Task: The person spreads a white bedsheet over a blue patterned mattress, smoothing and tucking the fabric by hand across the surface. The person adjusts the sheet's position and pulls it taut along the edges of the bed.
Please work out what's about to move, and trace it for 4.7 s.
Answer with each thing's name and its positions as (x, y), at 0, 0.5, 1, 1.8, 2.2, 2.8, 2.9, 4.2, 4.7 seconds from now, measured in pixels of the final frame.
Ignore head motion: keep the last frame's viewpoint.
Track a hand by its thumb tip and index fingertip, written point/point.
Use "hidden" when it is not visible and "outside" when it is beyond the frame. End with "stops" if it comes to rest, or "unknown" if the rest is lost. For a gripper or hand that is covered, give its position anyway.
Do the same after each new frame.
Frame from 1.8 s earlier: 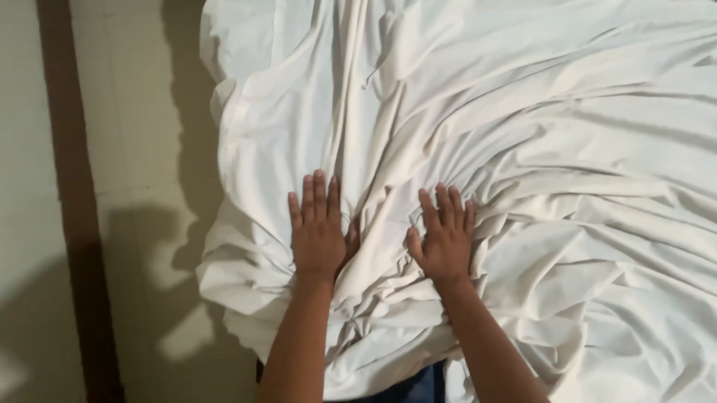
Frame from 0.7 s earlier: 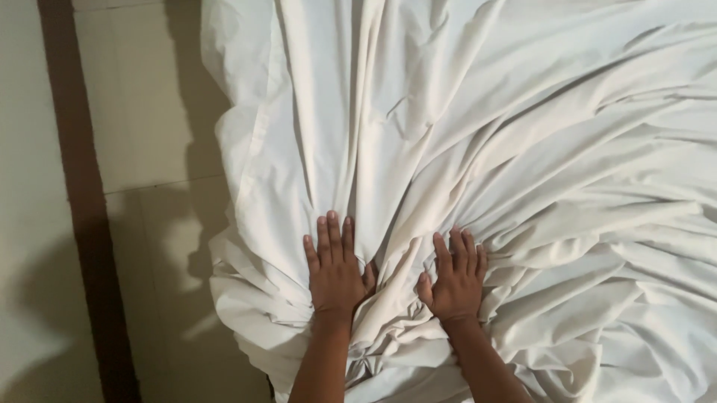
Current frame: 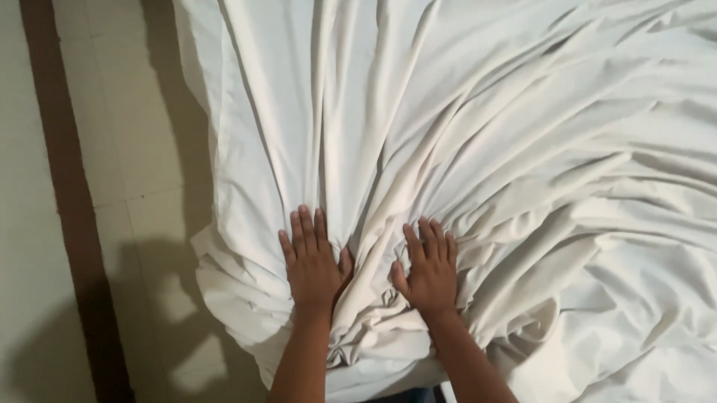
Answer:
white bedsheet: (504, 157) (503, 178) (495, 203) (497, 200) (503, 216) (499, 219) (498, 226) (501, 266) (499, 283)
left hand: (344, 251)/(315, 213) (344, 253)/(318, 211) (346, 259)/(320, 220) (340, 230)/(319, 198) (332, 222)/(307, 196) (310, 223)/(310, 207) (307, 224)/(309, 210) (359, 291)/(353, 268) (356, 314)/(347, 291)
right hand: (396, 264)/(408, 228) (397, 269)/(410, 236) (399, 274)/(412, 243) (394, 249)/(408, 224) (392, 236)/(401, 212) (383, 222)/(391, 198) (382, 224)/(391, 199) (372, 307)/(379, 280) (376, 329)/(376, 305)

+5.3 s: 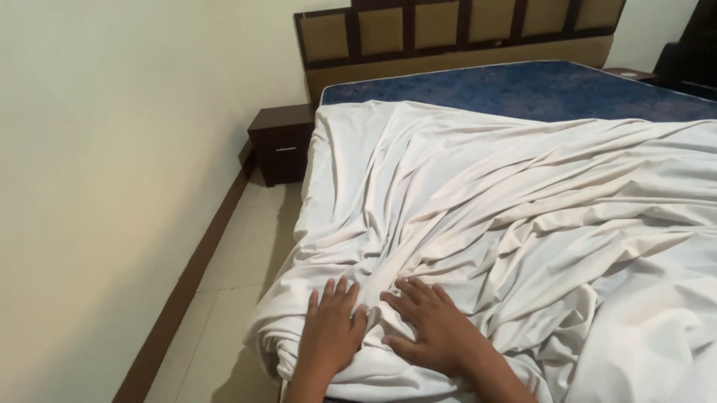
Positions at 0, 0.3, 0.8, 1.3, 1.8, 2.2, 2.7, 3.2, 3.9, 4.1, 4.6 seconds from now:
white bedsheet: (527, 229) (519, 234) (514, 232) (504, 227) (504, 222) (506, 226) (493, 231) (499, 230) (489, 224) (490, 232) (493, 229)
left hand: (362, 310)/(354, 285) (358, 315)/(348, 290) (402, 358)/(377, 318) (353, 332)/(347, 304) (342, 348)/(335, 316) (370, 368)/(351, 324) (371, 358)/(355, 324) (345, 340)/(337, 311) (373, 378)/(342, 335) (368, 383)/(339, 339) outside/(356, 362)
right hand: (387, 343)/(383, 294) (385, 348)/(383, 303) (435, 385)/(424, 332) (397, 367)/(379, 321) (359, 394)/(356, 345) outside/(383, 361) (386, 386)/(389, 365) (361, 380)/(356, 342) (401, 397)/(384, 374) outside/(383, 378) outside/(372, 390)

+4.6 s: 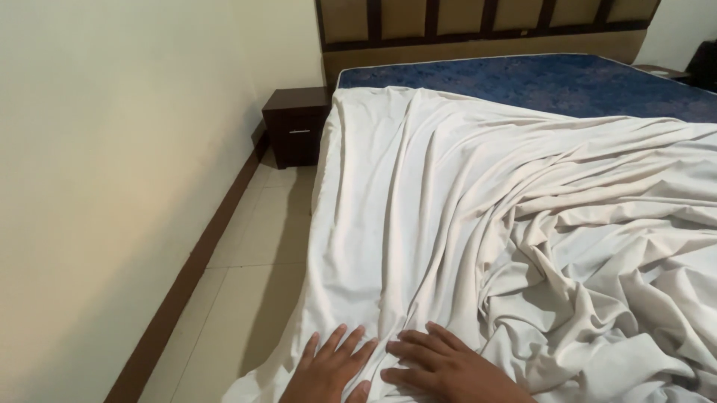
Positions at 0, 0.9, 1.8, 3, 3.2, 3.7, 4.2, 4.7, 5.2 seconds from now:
white bedsheet: (521, 218) (508, 212) (518, 225) (517, 225) (509, 222) (506, 225) (504, 229) (490, 249) (492, 271)
left hand: (366, 385)/(369, 343) (399, 373)/(394, 354) (413, 339)/(404, 296) (413, 356)/(400, 305) (410, 355)/(397, 305) (411, 360)/(398, 309) (407, 360)/(397, 307) (412, 364)/(400, 313) (408, 369)/(395, 319)
right hand: (414, 396)/(386, 371) (458, 400)/(441, 391) (424, 339)/(417, 297) (424, 356)/(415, 306) (422, 352)/(414, 307) (421, 359)/(411, 313) (420, 346)/(415, 304) (424, 353)/(421, 313) (433, 345)/(433, 315)

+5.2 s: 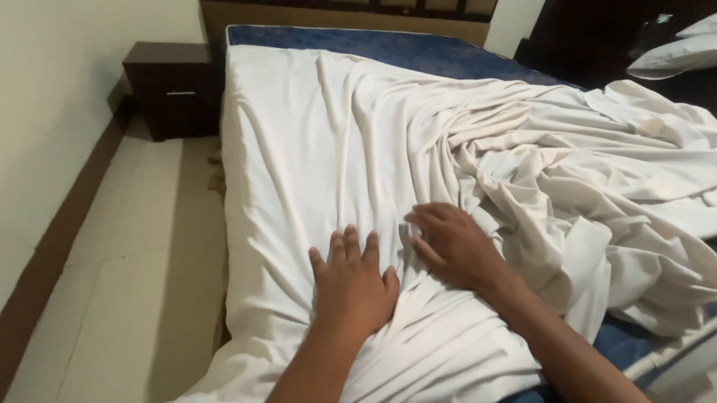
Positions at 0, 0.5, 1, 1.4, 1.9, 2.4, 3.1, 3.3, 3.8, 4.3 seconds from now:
white bedsheet: (459, 168) (463, 167) (488, 156) (478, 139) (482, 148) (482, 149) (468, 153) (465, 158) (478, 155) (484, 155)
left hand: (391, 272)/(369, 234) (392, 273)/(370, 234) (393, 246)/(365, 222) (460, 244)/(416, 215) (472, 260)/(435, 227) (464, 263)/(428, 230) (456, 267)/(421, 232) (453, 268)/(417, 235) (467, 285)/(428, 239) (454, 269)/(417, 232)
right hand: (413, 245)/(407, 221) (417, 243)/(413, 220) (451, 218)/(444, 195) (461, 221)/(449, 192) (465, 219)/(461, 200) (459, 220)/(464, 191) (454, 227)/(449, 203) (454, 233)/(451, 206) (479, 245)/(480, 214) (486, 221)/(475, 206)

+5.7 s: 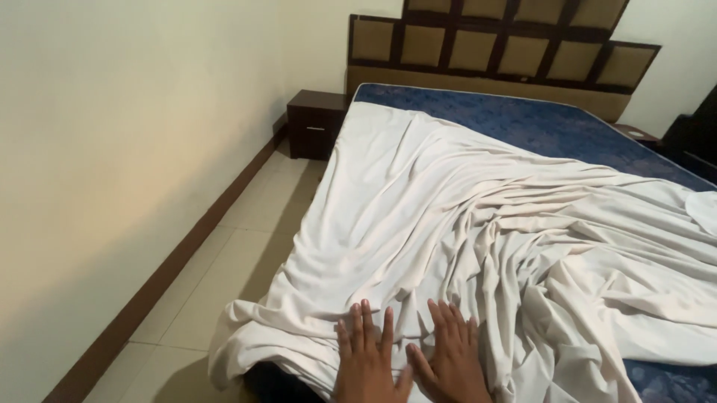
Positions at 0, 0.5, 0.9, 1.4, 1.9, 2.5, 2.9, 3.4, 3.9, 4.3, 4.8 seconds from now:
white bedsheet: (482, 224) (481, 218) (485, 218) (484, 220) (479, 208) (467, 209) (471, 213) (470, 212) (473, 216) stops
left hand: (408, 367)/(383, 308) (371, 346)/(360, 300) (371, 370)/(360, 313) (382, 349)/(362, 295) (334, 284)/(318, 257) (329, 287)/(321, 263) (335, 301)/(326, 274) (314, 343)/(309, 312) (313, 360)/(317, 326) (313, 343)/(308, 313) (321, 338)/(302, 307)
right hand: (413, 347)/(434, 305) (382, 329)/(387, 301) (383, 345)/(388, 312) (389, 336)/(392, 300) (347, 295)/(356, 266) (352, 291)/(357, 266) (363, 298)/(365, 274) (324, 358)/(325, 320) (332, 365)/(323, 332) (320, 383)/(315, 340) (321, 385)/(312, 348)

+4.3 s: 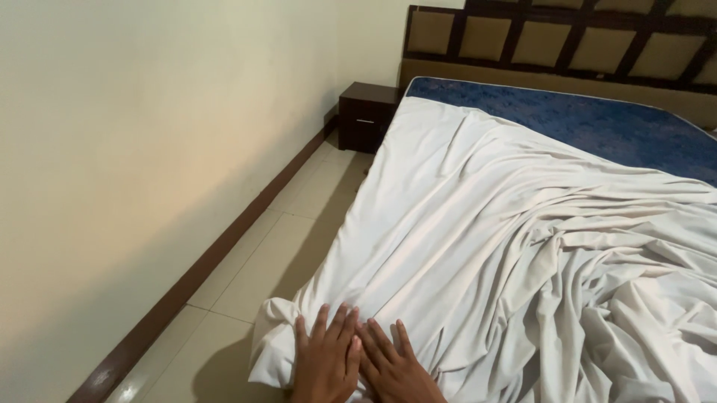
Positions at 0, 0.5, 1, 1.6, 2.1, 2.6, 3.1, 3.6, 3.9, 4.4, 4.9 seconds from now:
white bedsheet: (532, 229) (536, 234) (543, 236) (560, 250) (545, 239) (560, 248) (567, 246) (566, 241) (572, 241) (604, 255) (602, 256)
left hand: (355, 341)/(352, 310) (364, 337)/(347, 303) (414, 360)/(394, 315) (481, 368)/(463, 321) (491, 394)/(475, 337) (507, 399)/(492, 341) (501, 399)/(492, 340) outside/(488, 353) outside/(486, 358) outside/(482, 364) outside/(574, 379)
right hand: (360, 381)/(357, 338) (360, 383)/(353, 345) outside/(400, 391) (493, 377)/(491, 340) (517, 398)/(523, 350) outside/(543, 364) outside/(546, 373) outside/(547, 398) outside outside outside/(668, 382)

